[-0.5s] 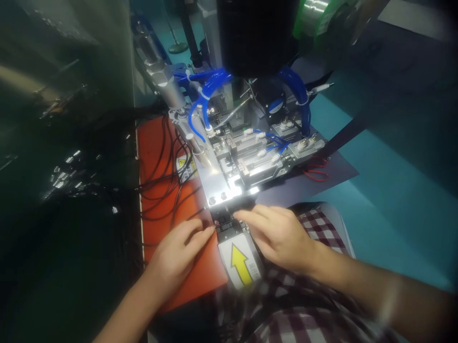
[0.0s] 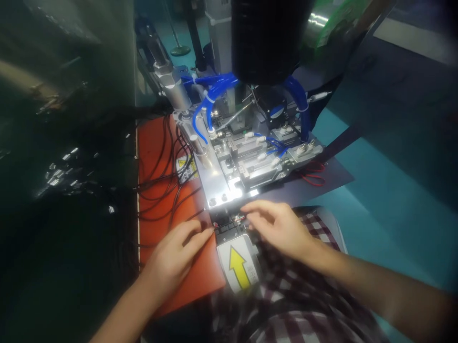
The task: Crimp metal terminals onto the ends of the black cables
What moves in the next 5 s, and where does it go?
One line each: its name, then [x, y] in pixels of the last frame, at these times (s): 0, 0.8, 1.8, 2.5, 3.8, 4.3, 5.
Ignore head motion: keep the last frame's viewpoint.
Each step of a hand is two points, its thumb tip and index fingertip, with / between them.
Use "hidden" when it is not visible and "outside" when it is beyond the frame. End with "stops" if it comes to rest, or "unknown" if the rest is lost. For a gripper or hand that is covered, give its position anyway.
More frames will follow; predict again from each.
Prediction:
black cable: [216, 228] [215, 227] [209, 229] [210, 229] [203, 235] [205, 236] [201, 231]
left hand: [193, 241]/[212, 231] [193, 240]/[212, 230] [182, 243]/[205, 234] [183, 242]/[207, 232] [179, 249]/[199, 241] [178, 250]/[198, 242] [179, 243]/[196, 236]
right hand: [250, 217]/[240, 216] [240, 212]/[253, 223] [242, 213]/[244, 220] [243, 213]/[247, 222] [246, 232]/[232, 230] [239, 213]/[247, 226] [279, 252]/[286, 263]

